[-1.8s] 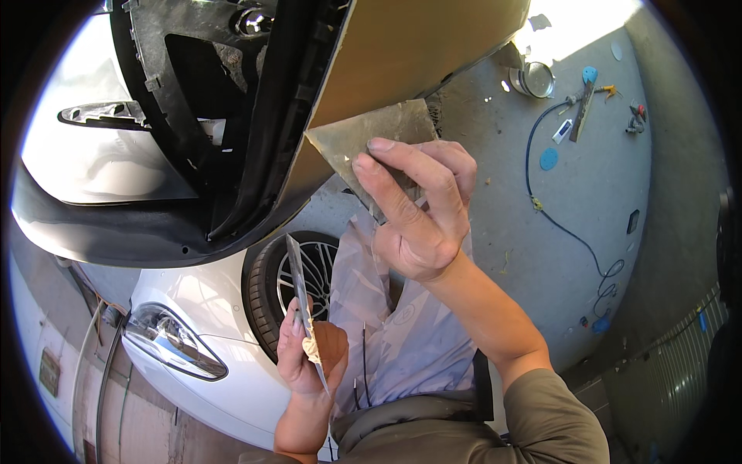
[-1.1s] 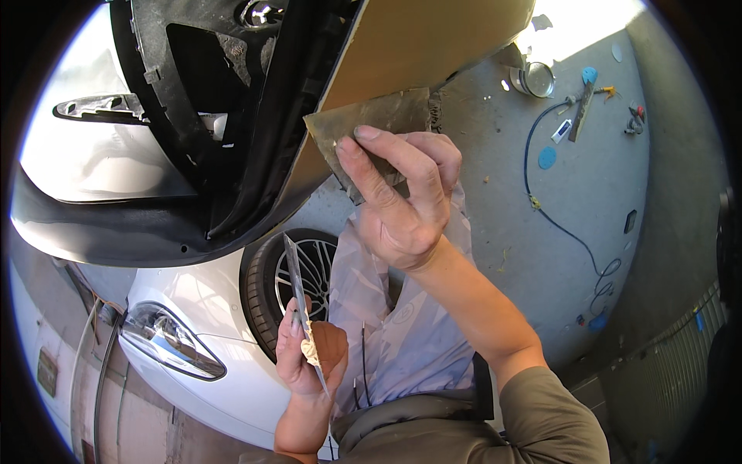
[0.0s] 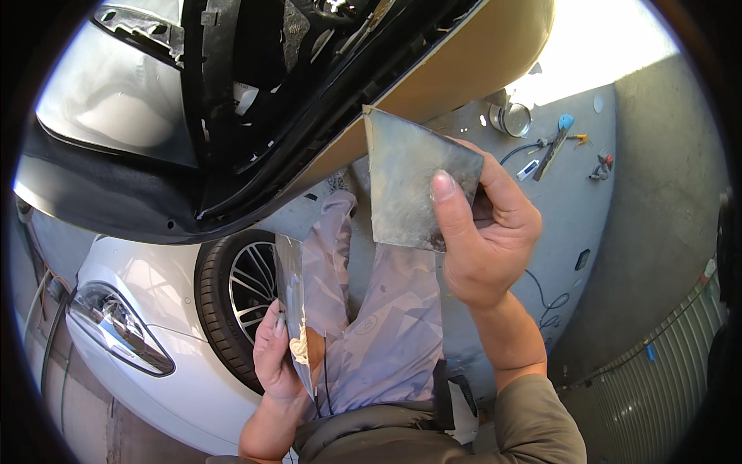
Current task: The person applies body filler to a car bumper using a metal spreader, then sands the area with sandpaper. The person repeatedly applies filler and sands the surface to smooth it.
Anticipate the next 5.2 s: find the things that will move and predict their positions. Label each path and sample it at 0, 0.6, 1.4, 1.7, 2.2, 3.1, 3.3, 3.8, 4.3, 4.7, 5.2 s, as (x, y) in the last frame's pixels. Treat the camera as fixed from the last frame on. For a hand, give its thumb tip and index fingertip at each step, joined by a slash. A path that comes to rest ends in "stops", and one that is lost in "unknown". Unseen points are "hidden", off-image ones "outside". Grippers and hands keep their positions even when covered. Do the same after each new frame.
rectangular steel filler plate: (293, 311) (295, 307) (347, 298) (406, 267) (544, 203) (676, 182) (672, 256) (557, 432) outside (582, 444) (595, 406)
olive trapezoid filler spreader: (417, 180) (341, 257) (465, 265) (561, 244) (645, 145) (678, 299) (685, 360) (582, 436) outside (556, 436) (576, 415)
left hand: (273, 321)/(294, 294) (271, 320)/(293, 287) (321, 335)/(362, 285) (374, 280)/(398, 233) (534, 257)/(547, 177) (687, 212)/(664, 179) (673, 273)/(660, 254) (533, 455)/(554, 421) outside outside/(582, 439) (598, 416)/(600, 395)
right hand: (432, 183)/(431, 147) (377, 284)/(359, 269) (477, 328)/(460, 316) (552, 295)/(544, 316) (650, 163)/(650, 120) (669, 293)/(693, 250) (663, 392)/(680, 396) (551, 456)/outside outside/(611, 438) (575, 431)/(596, 397) (577, 414)/(603, 391)

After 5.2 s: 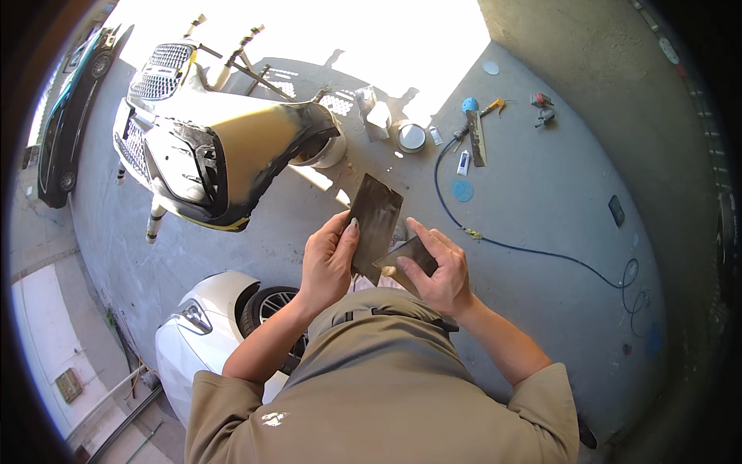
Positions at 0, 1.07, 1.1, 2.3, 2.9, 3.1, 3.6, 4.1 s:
rectangular steel filler plate: (373, 224) (279, 212) (281, 211) (195, 189) (206, 159) (228, 141) (220, 115) (222, 108)
olive trapezoid filler spreader: (406, 262) (335, 233) (329, 225) (193, 226) (241, 124) (235, 119) (263, 97) (257, 92)
left hand: (354, 221)/(368, 211) (268, 231)/(272, 208) (265, 229)/(271, 207) (182, 206)/(195, 188) (190, 170)/(202, 159) (205, 149)/(217, 141) (206, 124)/(215, 116) (215, 114)/(224, 110)
right hand: (402, 259)/(413, 216) (350, 260)/(324, 258) (344, 257)/(318, 253) (196, 262)/(177, 260) (245, 122)/(239, 106) (231, 105)/(239, 97) (254, 93)/(264, 73) (261, 97)/(254, 73)

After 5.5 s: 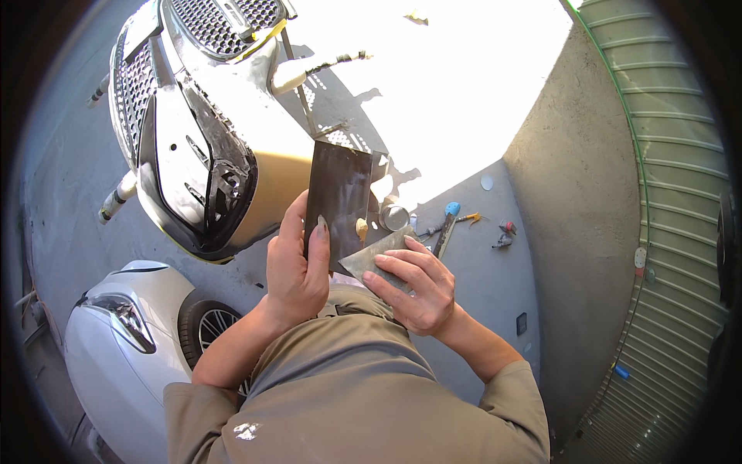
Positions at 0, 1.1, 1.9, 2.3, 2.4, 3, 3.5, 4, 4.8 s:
rectangular steel filler plate: (340, 204) (435, 238) (465, 216) (444, 217) (436, 231) (426, 267) (434, 263) (323, 352) (309, 391)
olive trapezoid filler spreader: (380, 259) (477, 222) (451, 267) (437, 275) (462, 249) (485, 229) (429, 283) (328, 377) (362, 418)
left hand: (322, 223)/(320, 184) (420, 242)/(425, 223) (470, 257)/(457, 179) (446, 249)/(428, 177) (427, 252)/(427, 191) (404, 295)/(413, 240) (418, 319)/(426, 232) (304, 391)/(307, 300) (288, 412)/(284, 351)
right hand: (380, 286)/(365, 274) (472, 211)/(468, 211) (441, 261)/(458, 246) (431, 269)/(443, 248) (457, 243)/(466, 223) (477, 233)/(486, 214) (422, 280)/(440, 257) (321, 376)/(340, 359) (356, 417)/(362, 396)

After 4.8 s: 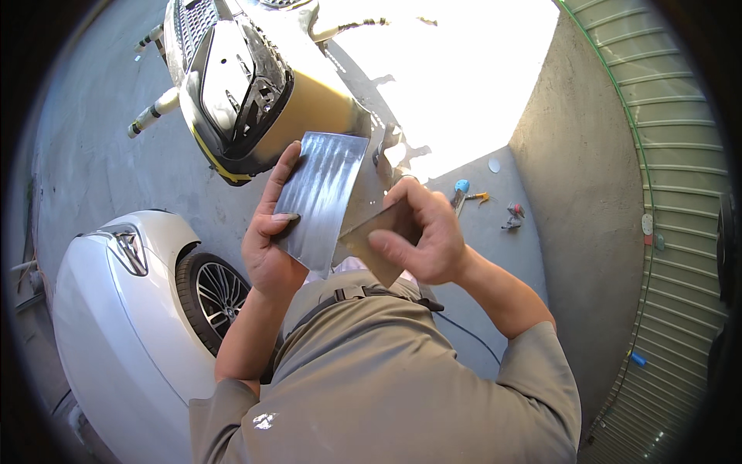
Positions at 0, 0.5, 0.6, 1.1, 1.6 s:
rectangular steel filler plate: (321, 200) (415, 186) (413, 199) (410, 223) (412, 212)
olive trapezoid filler spreader: (383, 240) (436, 277) (480, 215) (458, 174) (450, 170)
left hand: (289, 218)/(305, 149) (406, 195)/(412, 154) (402, 190)/(426, 163) (414, 187)/(444, 188) (403, 185)/(431, 177)
right hand: (376, 227)/(384, 205) (438, 267)/(445, 238) (489, 204)/(479, 194) (441, 190)/(452, 165) (450, 159)/(457, 148)

